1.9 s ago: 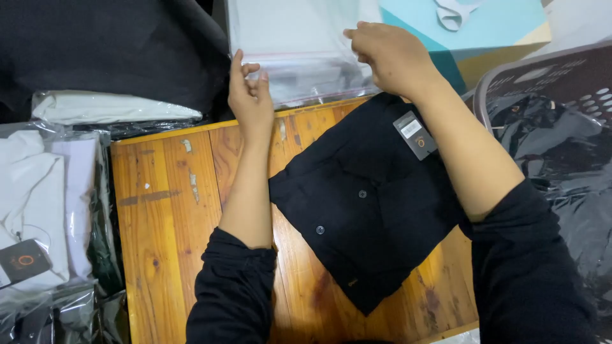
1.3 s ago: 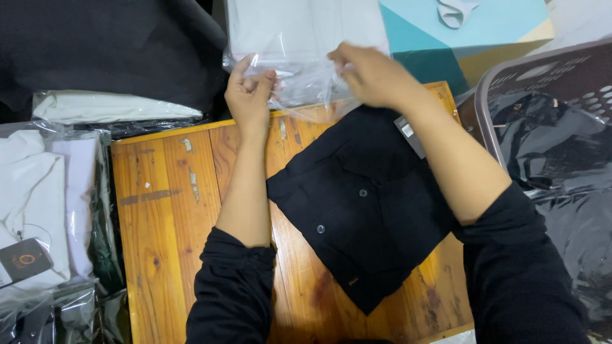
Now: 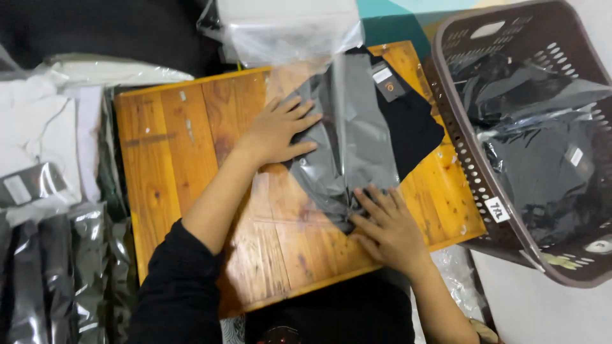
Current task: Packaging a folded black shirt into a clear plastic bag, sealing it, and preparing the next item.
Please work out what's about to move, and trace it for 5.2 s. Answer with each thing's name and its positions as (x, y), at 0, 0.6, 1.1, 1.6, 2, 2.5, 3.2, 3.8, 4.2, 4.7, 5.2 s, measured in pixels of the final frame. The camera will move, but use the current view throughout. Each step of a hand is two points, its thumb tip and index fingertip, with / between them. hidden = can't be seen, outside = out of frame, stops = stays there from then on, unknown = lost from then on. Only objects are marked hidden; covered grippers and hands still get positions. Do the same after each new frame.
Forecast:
folded black shirt with tag: (359, 139) (359, 139) (359, 139) (359, 139) (359, 139) (359, 139) (359, 139) (359, 139) (359, 139) (353, 139) (387, 190)
clear plastic bag: (330, 158) (242, 184) (242, 182) (246, 188) (207, 189) (202, 253) (217, 255) (216, 189) (219, 197) (196, 189) (200, 167)
left hand: (316, 146)/(320, 118) (262, 204)/(241, 188) (298, 204)/(299, 174) (282, 200)/(286, 165) (209, 249)/(134, 272) outside/(96, 339) (153, 290)/(151, 280) (225, 247)/(203, 233) (313, 257)/(276, 204) (245, 229)/(235, 200) (253, 195)/(253, 166)
right hand: (350, 237)/(350, 216) (356, 226)/(349, 202) (327, 234)/(320, 208) (319, 230)/(355, 182) (271, 262)/(244, 234) (264, 329)/(238, 327) (315, 277)/(312, 274) (323, 197)/(311, 190) (306, 208)/(322, 165) (341, 209)/(331, 179) (462, 259)/(432, 242)

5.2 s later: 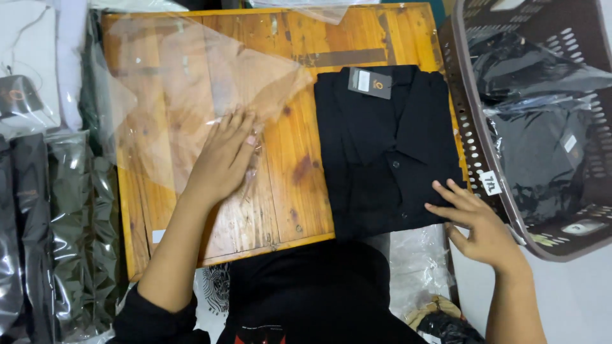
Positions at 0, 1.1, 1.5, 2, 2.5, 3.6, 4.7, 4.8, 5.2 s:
folded black shirt with tag: (387, 153) (374, 175) (344, 182) (336, 173) (333, 161) (333, 161) (344, 153) (342, 151) (334, 146)
clear plastic bag: (196, 100) (220, 72) (235, 77) (231, 76) (239, 88) (243, 84) (255, 83) (258, 83) (260, 81)
left hand: (251, 138)/(253, 110) (278, 107)/(283, 83) (292, 120)/(300, 98) (288, 125)/(300, 99) (303, 160)/(304, 102) (269, 183)/(251, 158) (253, 174)/(255, 174) (251, 171)/(255, 174) (245, 167)/(247, 168)
right hand: (452, 225)/(425, 207) (406, 124)/(400, 129) (336, 133)/(332, 121) (325, 127)/(327, 109) (338, 100)/(372, 81) (297, 194)/(304, 175) (272, 175)/(267, 163) (269, 170)/(267, 161) (266, 203)/(263, 174)

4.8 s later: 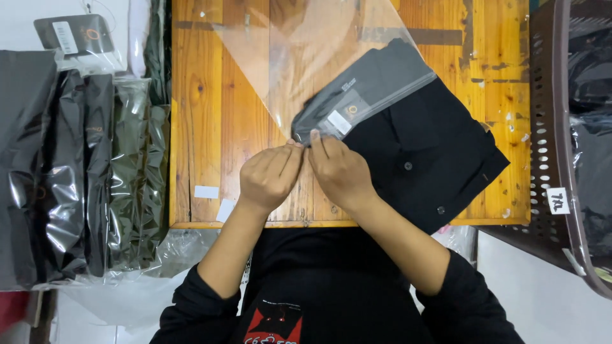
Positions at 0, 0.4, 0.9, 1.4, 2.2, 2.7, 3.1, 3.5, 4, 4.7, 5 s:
folded black shirt with tag: (400, 139) (393, 131) (377, 130) (374, 126) (340, 166) (338, 166) (341, 163) (344, 163) (353, 162) (360, 150) (359, 149)
clear plastic bag: (320, 53) (323, 50) (316, 54) (312, 47) (337, 60) (337, 67) (346, 78) (351, 100) (358, 108) (364, 105) (360, 109)
left hand: (297, 144)/(301, 148) (291, 140)/(294, 140) (294, 143)/(295, 146) (301, 142)/(309, 131) (268, 120)/(247, 97) (277, 114)/(266, 105) (275, 134)/(261, 114) (281, 156)/(263, 128) (287, 170)/(270, 137) (286, 213)/(270, 129) (287, 205)/(282, 166)
right hand: (314, 147)/(314, 136) (307, 180)/(308, 149) (299, 157)/(288, 123) (361, 167)/(356, 133) (434, 122)/(428, 123) (418, 122)/(414, 119) (426, 155)/(420, 149) (429, 177)/(423, 180) (437, 189)/(426, 187) (423, 220)/(430, 174) (404, 224)/(415, 193)

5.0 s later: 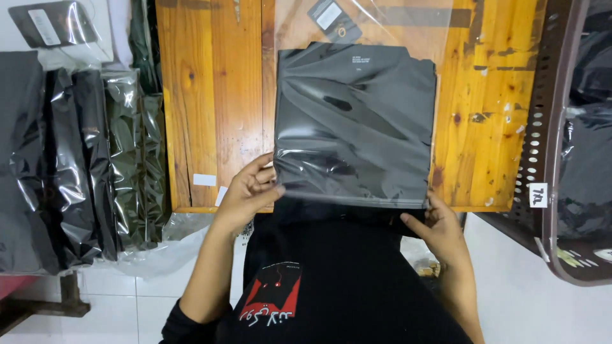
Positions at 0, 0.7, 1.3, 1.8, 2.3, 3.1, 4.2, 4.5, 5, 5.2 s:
folded black shirt with tag: (354, 136) (354, 134) (356, 133) (354, 135) (347, 149) (341, 142) (342, 142) (345, 140) (346, 136) (347, 142)
clear plastic bag: (356, 97) (358, 100) (361, 99) (362, 99) (356, 117) (351, 133) (351, 135) (351, 135) (351, 135) (351, 128)
left hand: (282, 193)/(278, 154) (272, 187)/(275, 195) (295, 146)/(289, 132) (301, 157)/(294, 131) (300, 192)/(276, 133) (304, 232)/(299, 237) (304, 229)/(302, 222) (307, 232)/(316, 219) (341, 243)/(337, 232) (352, 214)/(372, 200)
right hand: (391, 212)/(405, 182) (420, 196)/(426, 188) (417, 156)/(418, 143) (429, 174)/(438, 151) (404, 207)/(425, 173) (399, 215)/(417, 200) (381, 232)/(427, 226) (375, 225)/(380, 216) (373, 221)/(378, 202) (362, 222)/(368, 202)

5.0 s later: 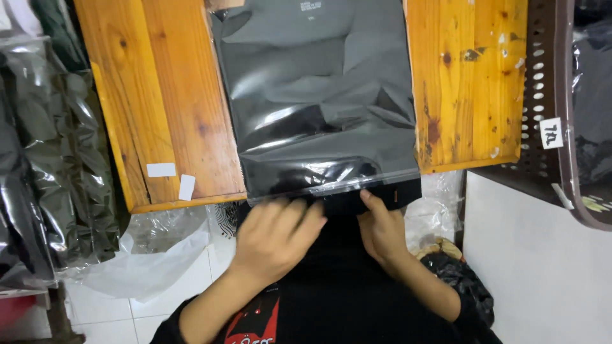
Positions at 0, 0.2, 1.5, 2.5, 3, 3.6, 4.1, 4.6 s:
folded black shirt with tag: (320, 100) (320, 102) (320, 99) (292, 67) (313, 73) (311, 69) (312, 67) (319, 63)
clear plastic bag: (318, 76) (317, 75) (313, 73) (293, 73) (315, 81) (312, 74) (306, 70) (312, 68)
left hand: (324, 217)/(318, 205) (335, 182)/(355, 159) (253, 142)/(252, 131) (284, 156)/(284, 132) (289, 166)/(291, 144) (319, 178)/(322, 173) (334, 181)/(336, 175) (330, 182)/(333, 182)
right hand: (364, 192)/(367, 171) (351, 195)/(355, 171) (379, 169)/(357, 150) (368, 128)/(346, 116) (377, 174)/(387, 155) (327, 195)/(339, 157) (274, 81)/(271, 33) outside

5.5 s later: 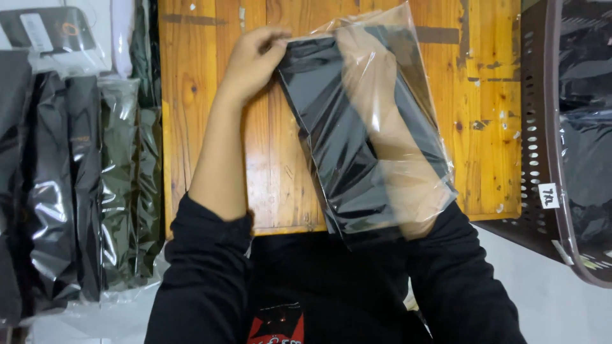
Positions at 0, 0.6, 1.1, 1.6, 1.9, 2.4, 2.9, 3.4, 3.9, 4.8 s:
folded black shirt with tag: (363, 124) (366, 124) (367, 125) (369, 121) (368, 118) (373, 116) (372, 119) (376, 119) (377, 120) (371, 124)
clear plastic bag: (368, 124) (371, 124) (372, 125) (374, 121) (372, 120) (376, 118) (379, 120) (379, 122) (388, 121) (377, 129)
left hand: (283, 42)/(289, 26) (295, 54)/(288, 25) (295, 50)/(286, 41) (294, 45)/(280, 44) (293, 41)/(281, 38) (302, 28)/(293, 28) (288, 31)/(277, 33) (304, 46)/(283, 35) (294, 31)/(282, 41) (299, 36)/(286, 42)
right hand: (352, 47)/(341, 35) (362, 36)/(347, 25) (349, 45)/(349, 29) (353, 41)/(353, 36) (339, 32)/(336, 36) (344, 26)/(341, 23) (373, 45)/(368, 34) (366, 75)/(342, 43) (379, 67)/(355, 52) (391, 82)/(386, 62)

